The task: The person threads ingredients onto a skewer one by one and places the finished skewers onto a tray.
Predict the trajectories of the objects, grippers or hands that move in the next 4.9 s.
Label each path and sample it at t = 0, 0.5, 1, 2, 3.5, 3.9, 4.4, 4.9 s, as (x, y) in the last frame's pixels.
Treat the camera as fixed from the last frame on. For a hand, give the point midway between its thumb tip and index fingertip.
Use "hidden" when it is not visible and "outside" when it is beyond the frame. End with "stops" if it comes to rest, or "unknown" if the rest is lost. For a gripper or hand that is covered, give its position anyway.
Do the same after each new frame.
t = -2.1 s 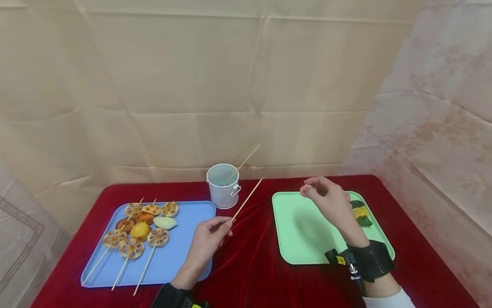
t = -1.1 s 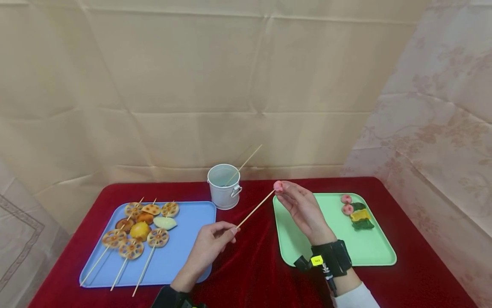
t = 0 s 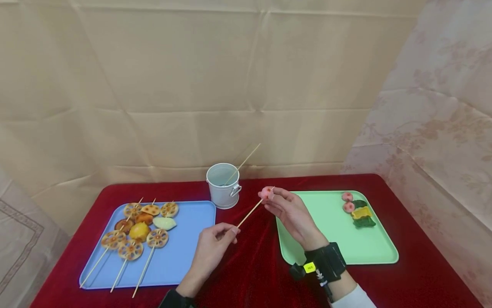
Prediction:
wooden skewer: (248, 216) (253, 215) (251, 214) (252, 203) (238, 210) stops
pink meatball: (267, 194) (270, 192) (261, 199) (245, 212) (232, 219) stops
pink meatball: (349, 207) (349, 207) (349, 207) (349, 207) hidden hidden (334, 199) (310, 194)
left hand: (238, 231) (246, 230) (246, 227) (244, 223) (230, 227) stops
right hand: (268, 192) (268, 191) (258, 198) (242, 212) (348, 207) (349, 207) (339, 201) (310, 192)

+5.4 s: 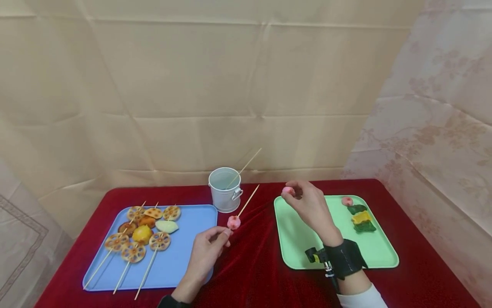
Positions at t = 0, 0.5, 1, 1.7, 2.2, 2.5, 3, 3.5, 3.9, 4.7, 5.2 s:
wooden skewer: (240, 214) (244, 217) (252, 221) (251, 222) (250, 220) (247, 219) (244, 221) stops
pink meatball: (234, 222) (238, 225) (244, 230) (244, 230) (243, 227) (242, 226) stops
pink meatball: (288, 192) (279, 190) (282, 188) (277, 191) (264, 199) (252, 211) (247, 215) stops
left hand: (232, 232) (235, 235) (241, 239) (240, 240) (240, 237) (239, 236) stops
right hand: (286, 191) (279, 189) (281, 186) (276, 190) (264, 198) (257, 203) (261, 201) (311, 189) (335, 192) (349, 203) (338, 194)

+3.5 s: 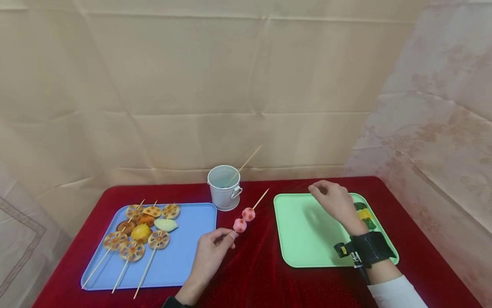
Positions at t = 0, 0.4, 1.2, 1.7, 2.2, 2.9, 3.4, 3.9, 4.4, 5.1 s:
pink meatball: hidden hidden hidden hidden (306, 188) (283, 190) (280, 191) (281, 190) (279, 190) (276, 193)
right hand: (311, 188) (335, 191) (349, 201) (339, 192) (305, 187) (284, 185) (282, 187) (282, 186) (282, 186) (277, 190)

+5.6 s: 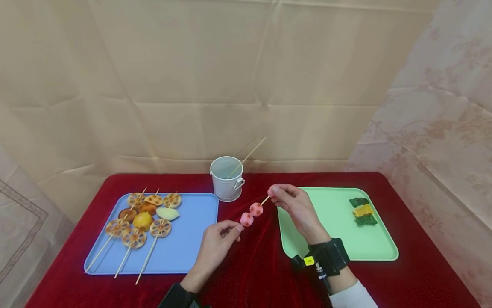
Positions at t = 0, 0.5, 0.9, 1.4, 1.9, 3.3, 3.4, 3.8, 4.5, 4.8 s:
wooden skewer: (251, 215) (251, 214) (250, 214) (251, 215) (234, 215) (182, 234) (182, 234) (179, 235) hidden hidden
pink meatball: (247, 219) (246, 219) (246, 218) (247, 219) (229, 219) (185, 225) (185, 225) (181, 225) hidden hidden
pink meatball: (256, 210) (255, 209) (255, 208) (256, 209) (238, 209) (187, 213) (187, 213) (184, 214) hidden hidden
pink meatball: (273, 192) (267, 197) (265, 199) (265, 198) (248, 197) (189, 204) (189, 204) (187, 204) hidden hidden
left hand: (243, 228) (242, 228) (242, 227) (243, 229) (225, 229) (186, 237) (186, 237) (183, 236) (202, 203) (216, 195)
right hand: (273, 188) (266, 194) (263, 197) (263, 196) (270, 190) (283, 188) (283, 188) (283, 188) (275, 179) (268, 163)

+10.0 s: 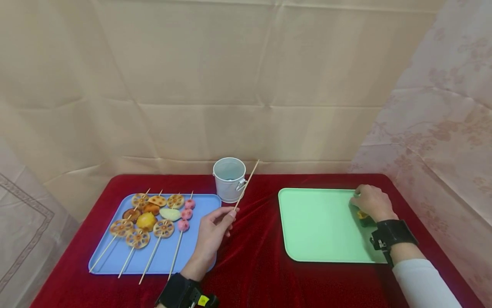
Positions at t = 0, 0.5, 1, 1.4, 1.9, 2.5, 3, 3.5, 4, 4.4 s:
wooden skewer: (239, 199) (241, 199) (241, 200) (242, 202) (246, 207) (251, 210) (252, 212) stops
green pepper piece: hidden hidden (348, 192) (325, 188) (294, 185) (284, 182) (282, 180) (276, 183) stops
left hand: (237, 212) (238, 212) (238, 213) (239, 214) (242, 219) (244, 224) (245, 227) stops
right hand: (355, 197) (357, 192) (351, 184) (331, 180) (301, 182) (290, 180) (288, 180) (284, 182) stops

